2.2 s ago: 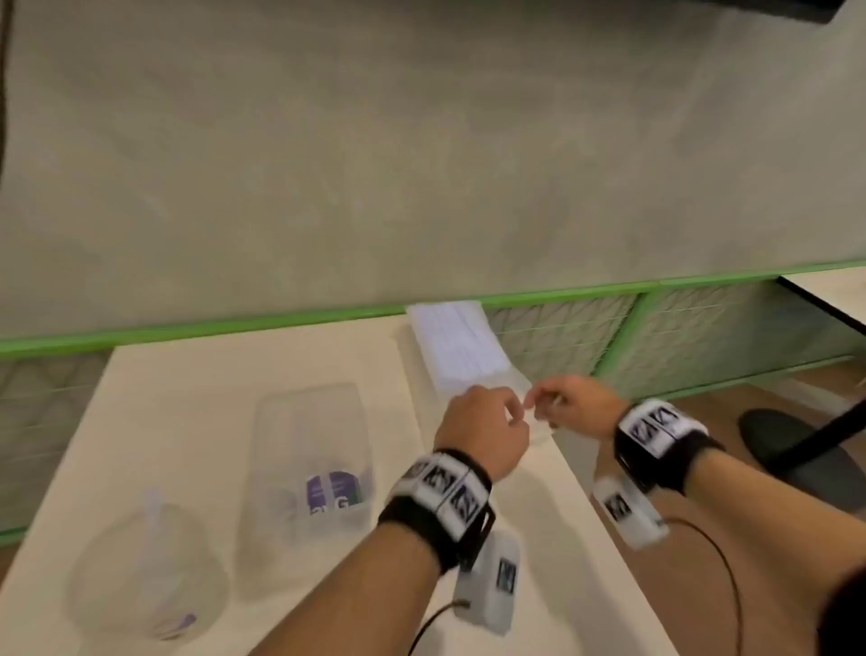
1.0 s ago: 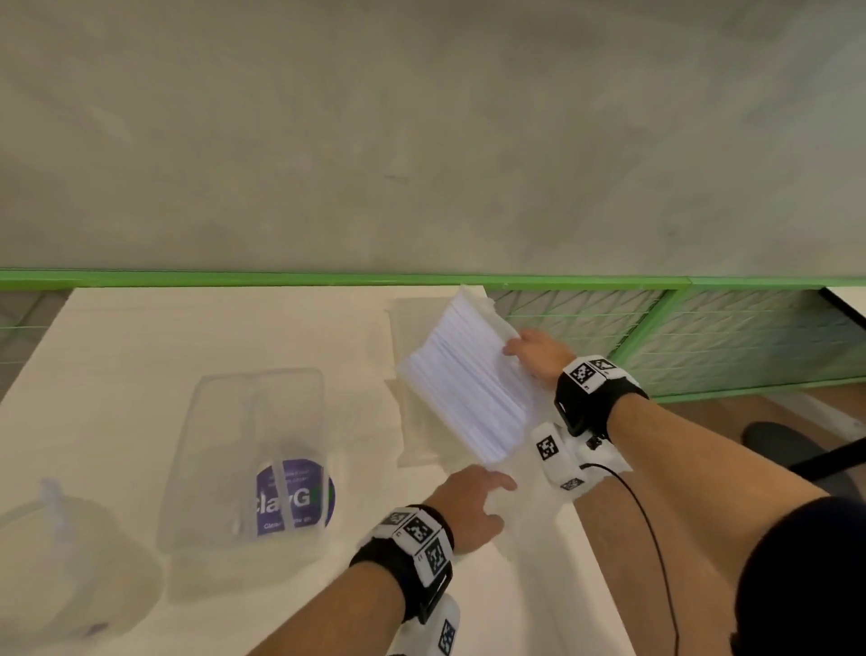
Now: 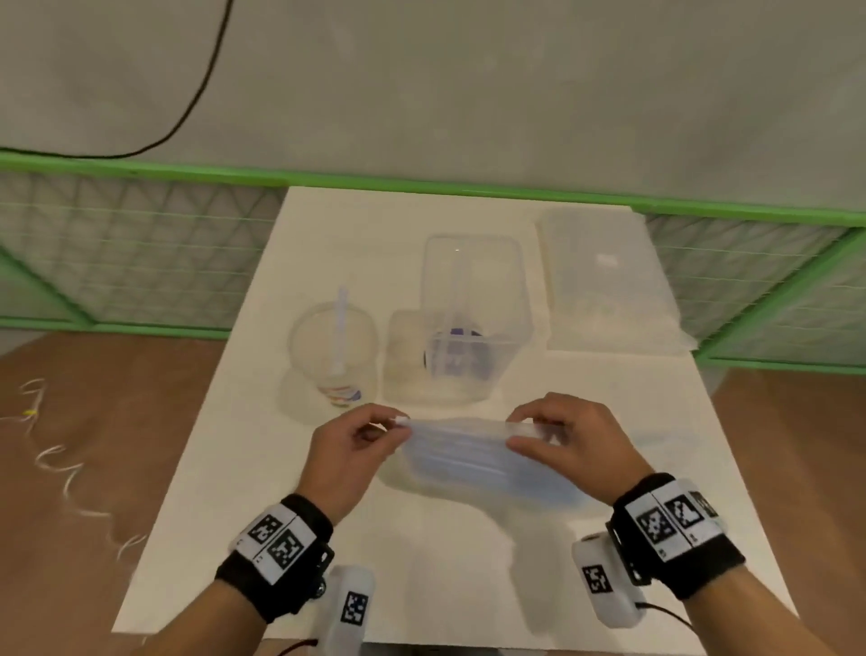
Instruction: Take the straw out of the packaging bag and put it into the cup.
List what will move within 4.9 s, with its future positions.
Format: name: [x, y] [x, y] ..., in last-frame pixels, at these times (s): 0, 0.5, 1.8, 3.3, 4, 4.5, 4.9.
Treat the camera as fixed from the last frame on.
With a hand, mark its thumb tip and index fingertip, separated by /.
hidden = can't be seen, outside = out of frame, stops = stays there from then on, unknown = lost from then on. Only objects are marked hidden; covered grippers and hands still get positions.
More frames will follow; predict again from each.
clear plastic bag of wrapped straws: [484, 463] [415, 470] [411, 464] [438, 466] [435, 485] [437, 478] [432, 469]
left hand: [402, 435]/[404, 428] [357, 461]/[360, 444] [348, 455]/[363, 431] [336, 484]/[346, 395] [336, 507]/[350, 413] [339, 505]/[361, 409] [332, 499]/[357, 408]
right hand: [510, 446]/[511, 429] [397, 468]/[396, 448] [513, 416]/[512, 440] [549, 479]/[519, 415] [536, 509]/[512, 441] [546, 493]/[513, 444] [543, 478]/[517, 425]

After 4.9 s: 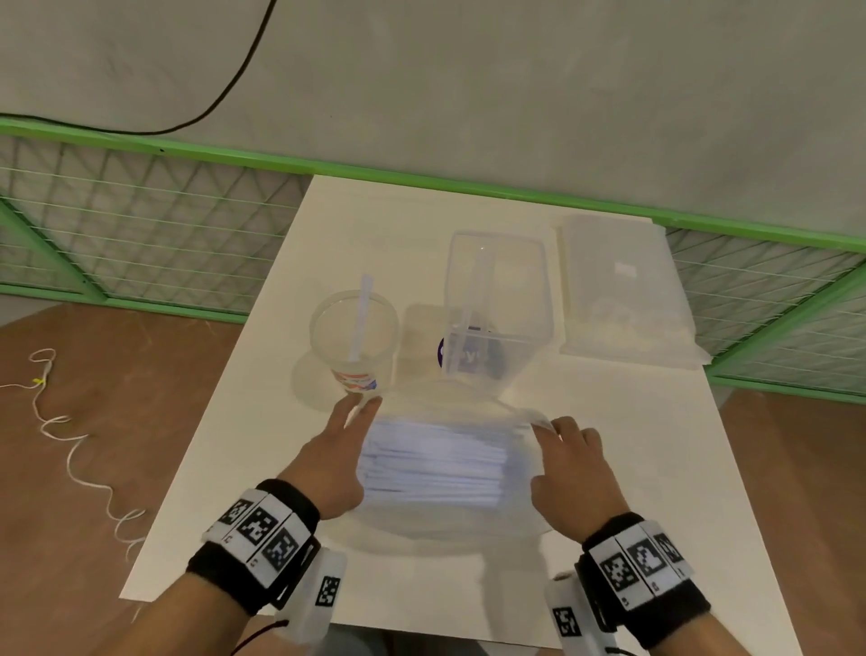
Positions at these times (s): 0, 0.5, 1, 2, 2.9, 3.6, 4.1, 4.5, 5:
clear plastic bag of wrapped straws: [444, 463] [441, 463] [453, 455] [444, 457] [432, 461] [425, 461] [440, 458] [440, 459] [419, 458]
bunch of white wrapped straws: hidden hidden hidden hidden [527, 404] [472, 415] [405, 438] [406, 439] [500, 376]
left hand: [344, 484]/[373, 396] [357, 491]/[374, 395] [360, 483]/[377, 396] [355, 475]/[366, 396] [359, 479]/[359, 393] [355, 478]/[359, 390] [356, 479]/[358, 391] [353, 480]/[355, 392] [342, 476]/[344, 388]
right hand: [554, 479]/[530, 425] [544, 483]/[519, 430] [398, 468]/[388, 399] [409, 441]/[402, 434] [496, 344]/[499, 383] [440, 408]/[468, 445] [416, 449]/[404, 419] [406, 445]/[414, 431] [478, 328]/[474, 365]

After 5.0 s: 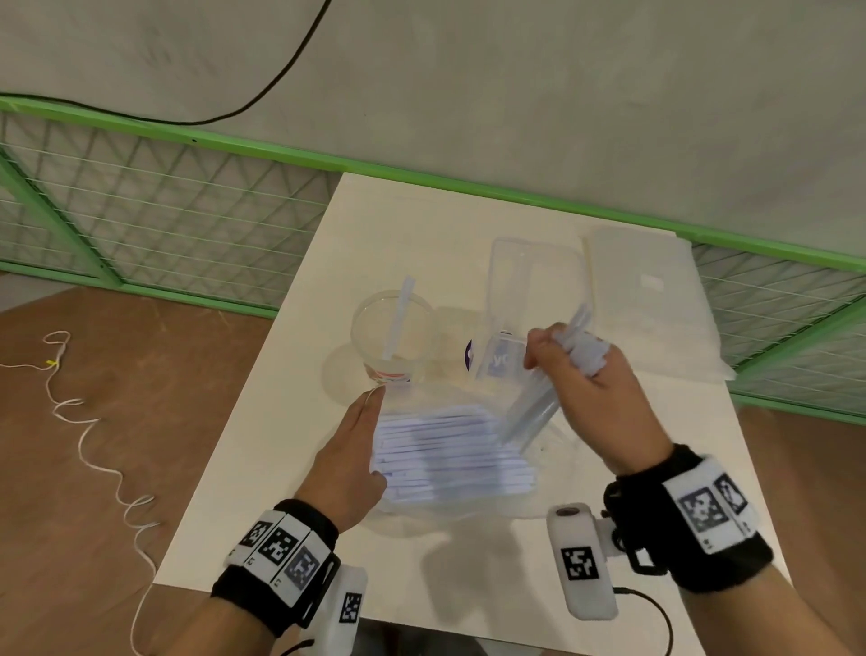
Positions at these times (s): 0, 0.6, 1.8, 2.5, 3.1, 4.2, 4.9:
clear plastic bag of wrapped straws: [455, 459] [450, 456] [470, 447] [469, 452] [468, 451] [453, 459] [453, 462]
bunch of white wrapped straws: [549, 383] [485, 311] [402, 322] stops
bunch of white wrapped straws: hidden hidden hidden hidden hidden [538, 455] [516, 484]
left hand: [378, 472]/[383, 386] [378, 468]/[382, 380] [393, 483]/[409, 387] [390, 491]/[409, 394] [387, 490]/[408, 395] [379, 482]/[403, 390] [380, 481]/[399, 389]
right hand: [535, 335]/[530, 371] [473, 281]/[478, 288] [446, 497]/[425, 470] [460, 551]/[452, 532] [448, 515]/[447, 511] [506, 412]/[503, 431] [476, 490]/[487, 508]

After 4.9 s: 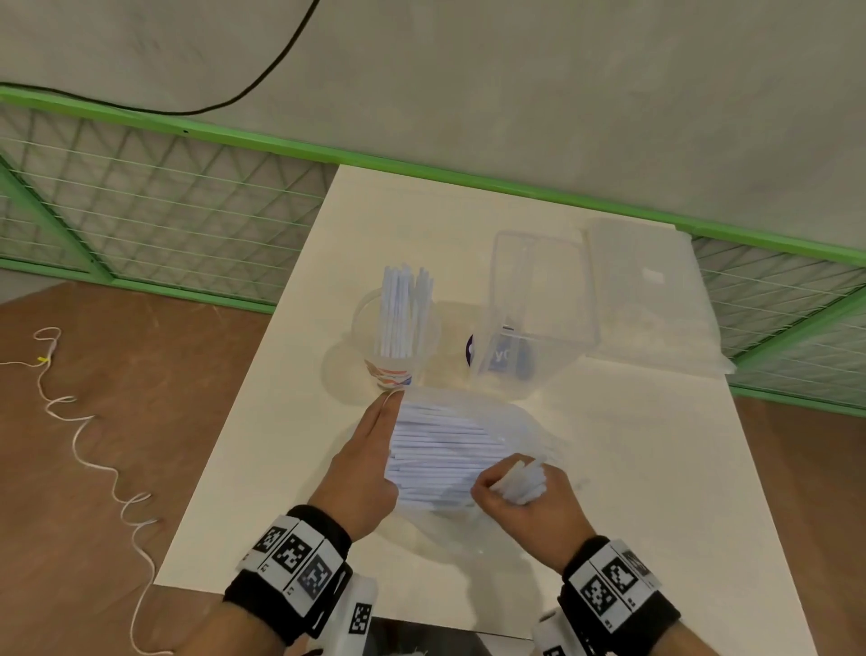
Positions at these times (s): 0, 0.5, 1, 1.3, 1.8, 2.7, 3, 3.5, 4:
clear plastic bag of wrapped straws: [457, 460] [466, 466] [462, 465] [459, 464] [473, 451] [470, 451] [471, 448] [471, 449] [453, 459]
bunch of white wrapped straws: [521, 482] [553, 279] [405, 307] hidden hidden hidden hidden hidden hidden
right hand: [481, 488]/[492, 506] [494, 282]/[509, 289] [385, 258]/[418, 223] [443, 297]/[413, 290] [457, 514]/[439, 493] [460, 543]/[448, 524] [453, 511]/[444, 501] [451, 504]/[446, 494] [468, 445]/[485, 480]

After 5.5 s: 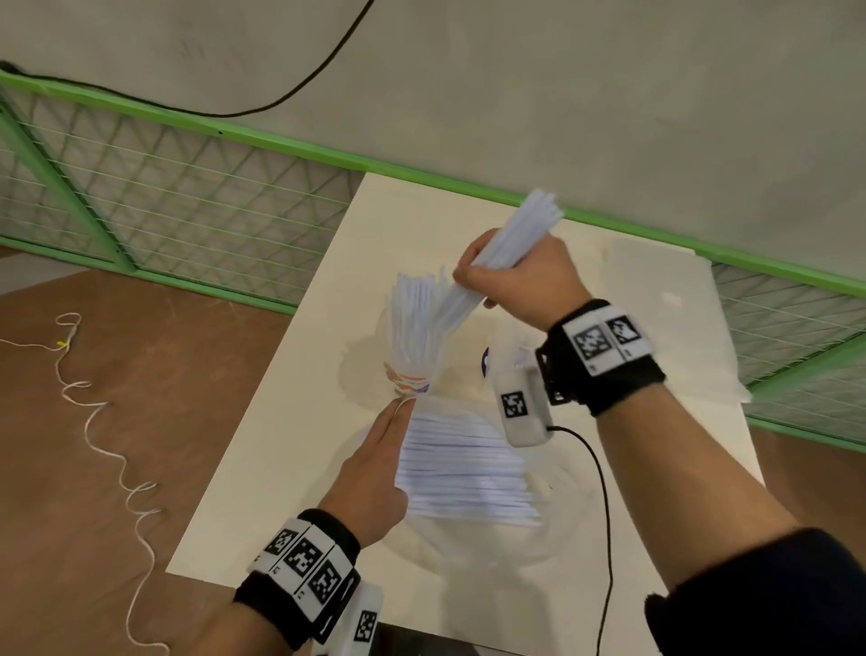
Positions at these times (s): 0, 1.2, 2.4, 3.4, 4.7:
clear plastic bag of wrapped straws: [471, 475] [481, 458] [475, 459] [474, 459] [454, 460]
right hand: [458, 271]/[463, 267] [472, 559]/[456, 528] [456, 553]/[444, 529] [453, 554]/[439, 518] [489, 445]/[493, 467]

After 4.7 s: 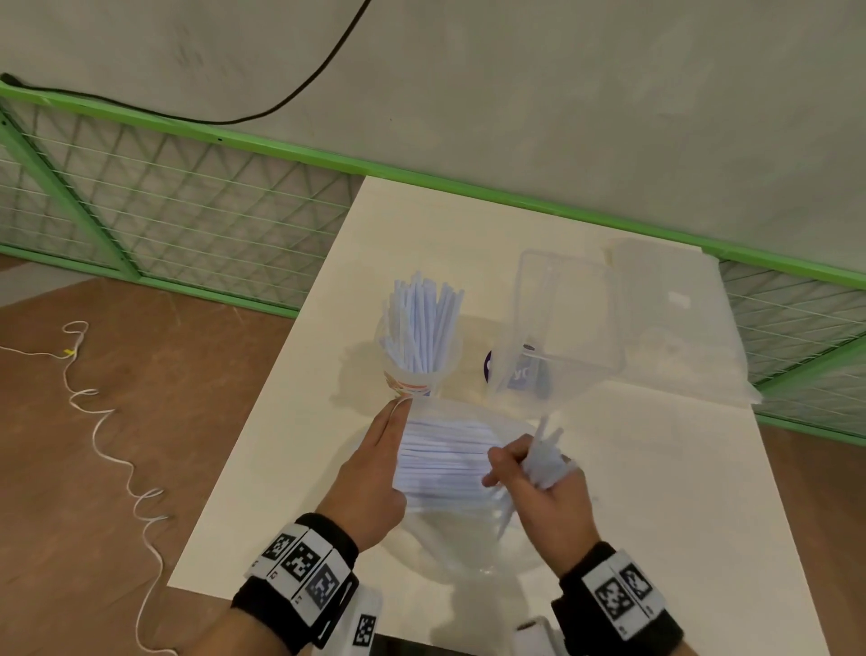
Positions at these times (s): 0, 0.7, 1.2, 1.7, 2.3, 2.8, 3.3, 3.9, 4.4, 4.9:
clear plastic bag of wrapped straws: [456, 469] [458, 471] [450, 468] [438, 464] [437, 460] [440, 459] [443, 458] [489, 454] [493, 457] [493, 461]
bunch of white wrapped straws: [537, 468] [566, 301] [423, 323] hidden hidden hidden hidden hidden hidden hidden
left hand: [389, 491]/[411, 396] [385, 489]/[408, 395] [381, 484]/[399, 391] [372, 483]/[394, 386] [362, 484]/[387, 386] [366, 482]/[387, 388] [372, 485]/[391, 389] [424, 495]/[450, 399] [414, 496]/[443, 402] [410, 503]/[440, 408]
right hand: [491, 455]/[496, 478] [503, 311]/[512, 320] [420, 275]/[460, 228] [367, 341]/[402, 252] [370, 317]/[373, 307] [385, 310]/[382, 294] [393, 281]/[401, 262] [468, 553]/[453, 513] [467, 550]/[462, 530] [459, 509]/[452, 491]

